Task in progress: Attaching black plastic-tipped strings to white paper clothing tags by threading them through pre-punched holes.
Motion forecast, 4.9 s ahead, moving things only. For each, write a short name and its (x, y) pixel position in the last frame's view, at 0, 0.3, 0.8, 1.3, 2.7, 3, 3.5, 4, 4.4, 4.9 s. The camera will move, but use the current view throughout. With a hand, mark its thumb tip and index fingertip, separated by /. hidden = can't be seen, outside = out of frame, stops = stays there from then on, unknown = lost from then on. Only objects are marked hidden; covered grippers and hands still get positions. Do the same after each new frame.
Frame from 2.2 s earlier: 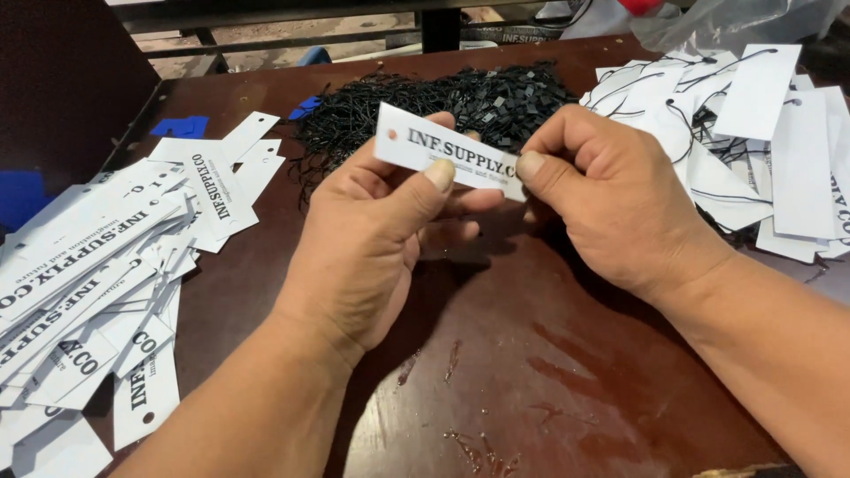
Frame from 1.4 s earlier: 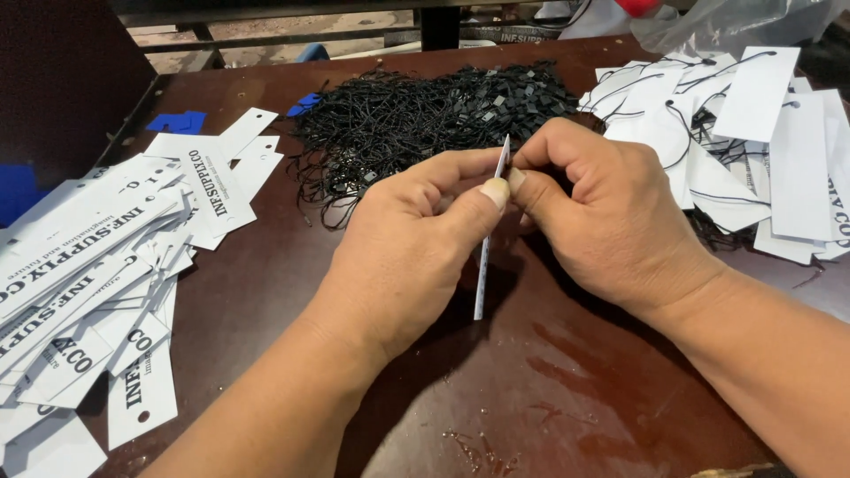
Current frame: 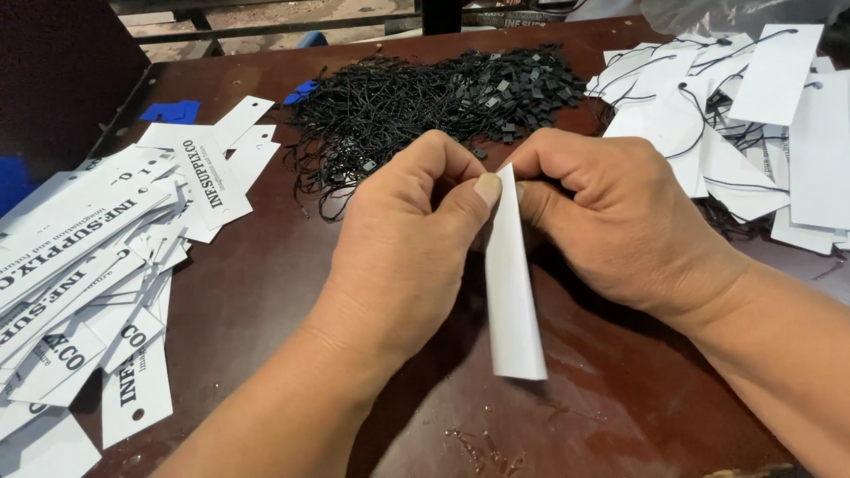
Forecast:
white paper clothing tag: (513, 272) (517, 274) (523, 225) (527, 214) (542, 195) (563, 170) (587, 142) (626, 122) (664, 121) (820, 58)
black tag string: (506, 170) (492, 163) (471, 153) (452, 136) (505, 157) (545, 103) (584, 115) (621, 93) (670, 89) (808, 35)
left hand: (490, 185)/(479, 209) (483, 182)/(471, 212) (431, 162)/(441, 178) (409, 159)/(387, 161) (493, 200)/(487, 220) (434, 138)/(444, 170) (489, 193)/(500, 212) (497, 213)/(509, 213) (504, 222)/(516, 222) (505, 226)/(522, 231)
right hand: (496, 187)/(506, 205) (528, 175)/(501, 220) (524, 170)/(530, 191) (527, 159)/(524, 174) (551, 144)/(538, 141) (588, 121)/(584, 133) (619, 94)/(618, 99) (664, 82)/(676, 50) (710, 83)/(744, 62) outside

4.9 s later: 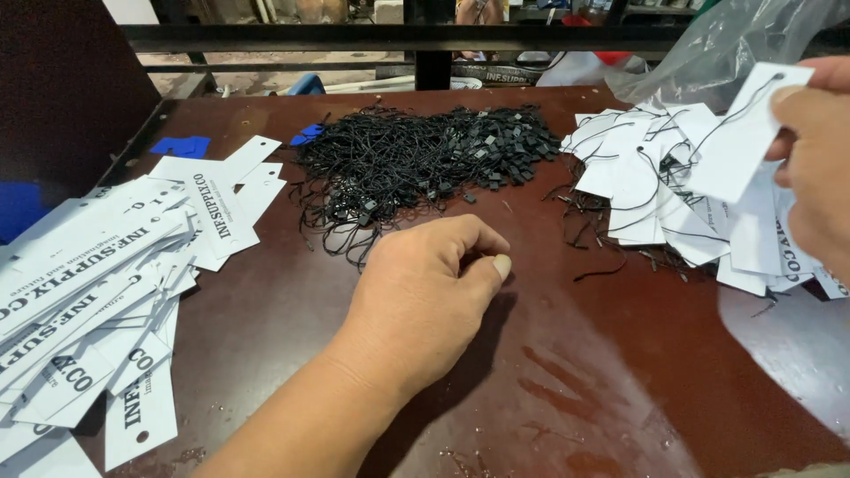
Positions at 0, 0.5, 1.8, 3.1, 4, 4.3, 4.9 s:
white paper clothing tag: (746, 133) hidden (712, 214) stops
black tag string: (733, 117) hidden (713, 177) stops
black tag string: hidden hidden (482, 216) (480, 169) (498, 245) (486, 177) (476, 237)
left hand: (493, 263)/(507, 267) (474, 233)/(489, 244) (474, 232)/(476, 241) (501, 249)/(508, 151) (471, 219)/(473, 153) (515, 246)/(513, 159) (445, 225)/(461, 212)
right hand: (790, 95)/(784, 78) (616, 141)/(603, 119) (509, 202)/(510, 213) (493, 194)/(486, 173) (508, 199)/(506, 173) (493, 203)/(511, 169) (501, 234)/(487, 225)

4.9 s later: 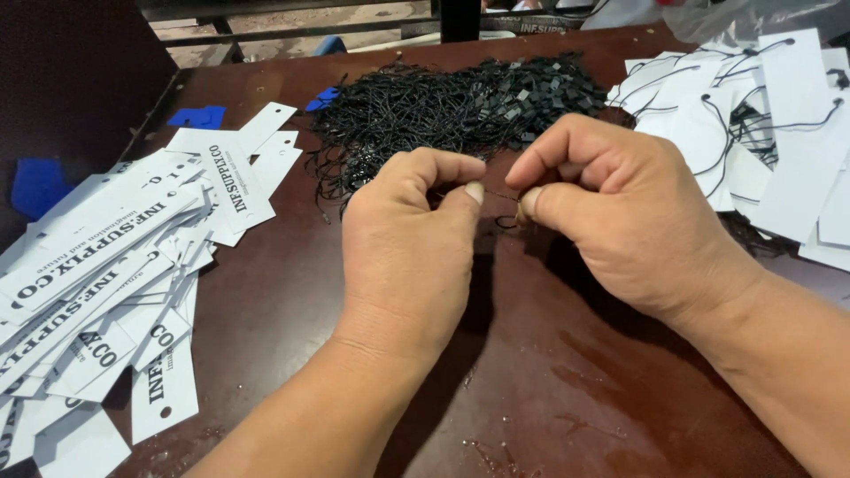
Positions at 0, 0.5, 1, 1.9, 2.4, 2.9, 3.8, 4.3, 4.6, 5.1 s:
white paper clothing tag: hidden hidden hidden hidden hidden hidden hidden hidden (119, 239) (107, 215)
black tag string: (502, 206) (502, 211) (496, 239) (502, 240) (498, 242) (498, 239) (502, 224) stops
left hand: (467, 193)/(485, 177) (468, 183)/(481, 169) (477, 210)/(504, 153) (484, 199)/(499, 186) (470, 204)/(499, 181) (468, 210)/(496, 177) (186, 211)/(117, 190) (188, 186)/(125, 187) (149, 182)/(134, 184) (133, 147)/(127, 171)
right hand: (531, 202)/(515, 192) (540, 170)/(525, 140) (490, 219)/(488, 203) (503, 198)/(505, 209) (497, 210)/(496, 220) (493, 217)/(493, 220) (520, 177)/(523, 202) stops

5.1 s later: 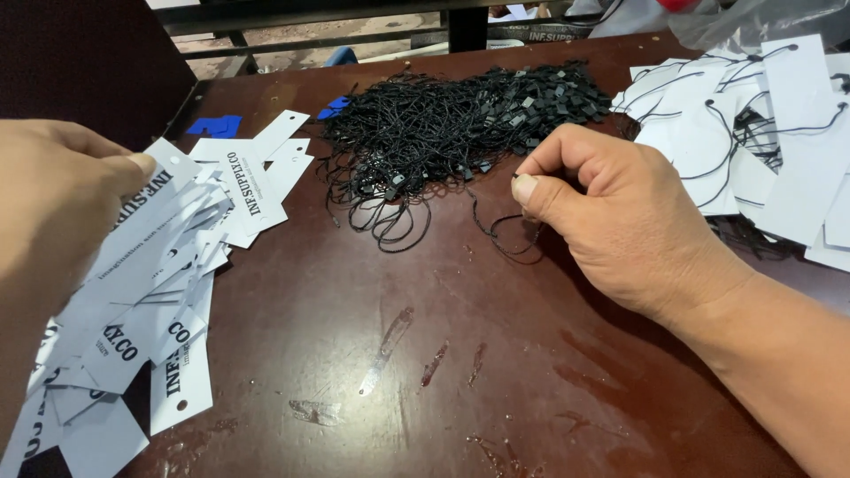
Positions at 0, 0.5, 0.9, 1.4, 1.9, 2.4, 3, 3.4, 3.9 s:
white paper clothing tag: (130, 219) (304, 180) (489, 255) (490, 253) (479, 249) (479, 264) (514, 274) (521, 232) (532, 228)
black tag string: (506, 228) (507, 230) (529, 239) (524, 240) (520, 238) (514, 238) (499, 195) (503, 156) (508, 167)
left hand: (155, 154)/(149, 177) (293, 142)/(315, 135) (517, 189)/(520, 193) (512, 201)/(533, 184) (490, 161)/(522, 184) (499, 191)/(500, 204) (479, 179)/(473, 203) (438, 147)/(450, 171) (419, 130)/(429, 157)
right hand: (522, 184)/(527, 208) (526, 181)/(525, 205) (519, 180)/(525, 202) (524, 182)/(528, 204) (518, 182)/(526, 212) (499, 200)/(512, 220) (511, 200)/(505, 222) (541, 170)/(538, 197) (544, 165)/(544, 193)

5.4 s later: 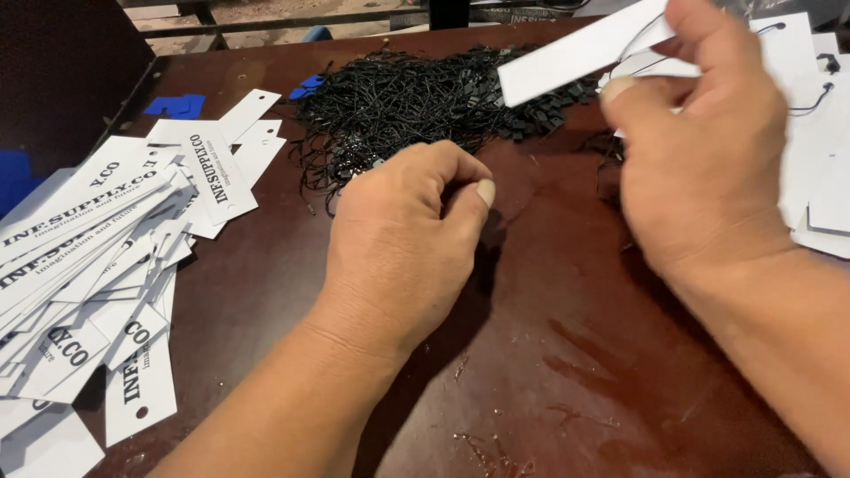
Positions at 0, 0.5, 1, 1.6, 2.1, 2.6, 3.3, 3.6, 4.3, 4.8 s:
white paper clothing tag: (591, 50) (739, 70) (729, 80) (711, 99) stops
black tag string: (637, 37) (833, 35) (802, 59) (751, 99) stops
black tag string: hidden hidden hidden hidden hidden (496, 151) (479, 127) (486, 145) (467, 156) (471, 151)
left hand: (475, 188)/(486, 200) (397, 151)/(413, 138) (445, 165)/(454, 147) (448, 169)/(459, 167) (450, 168)/(461, 168) (476, 183)/(478, 153) (476, 189)/(470, 70) (459, 162)/(465, 162) (461, 169)/(465, 159) (464, 167)/(479, 146)
right hand: (623, 85)/(655, 12) (847, 33)/outside (564, 100)/(542, 75) (508, 152)/(520, 163) (512, 153)/(515, 143) (512, 135)/(530, 157) (511, 113)/(486, 112) (519, 122)/(507, 113) (482, 191)/(473, 198) (493, 191)/(477, 185)

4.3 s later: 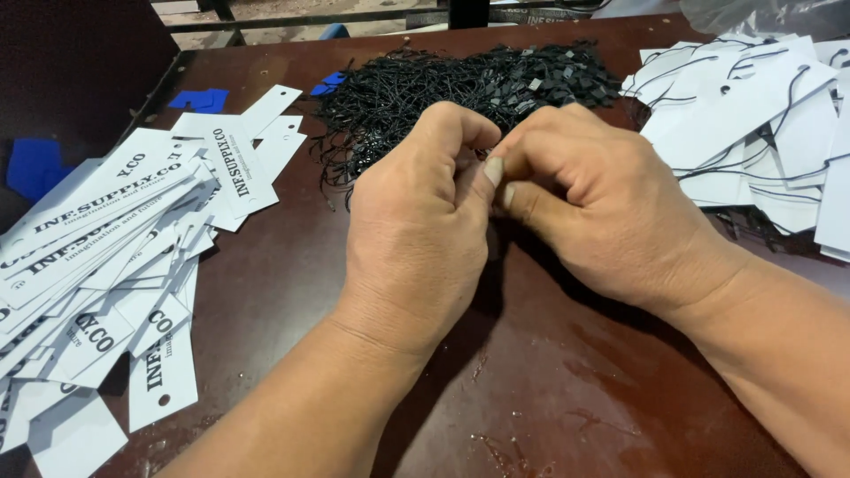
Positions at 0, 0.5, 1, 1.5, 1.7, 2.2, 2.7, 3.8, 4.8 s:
black tag string: (491, 157) (496, 151) (516, 149) (488, 152) (492, 154) (507, 146) (486, 158) (511, 189) (506, 167)
left hand: (485, 169)/(490, 159) (489, 167)/(505, 146) (473, 170)/(485, 161) (481, 169)/(480, 140) (492, 168)/(487, 141) (466, 170)/(478, 166) (471, 169)/(481, 145) (265, 163)/(241, 138) (335, 196)/(370, 149)
right hand: (505, 192)/(496, 199) (515, 193)/(499, 186) (555, 113)/(558, 128) (511, 184)/(481, 111) (507, 187)/(497, 185) (539, 130)/(534, 152) (488, 169)/(480, 145) (513, 162)/(518, 189) (517, 156)/(520, 169)

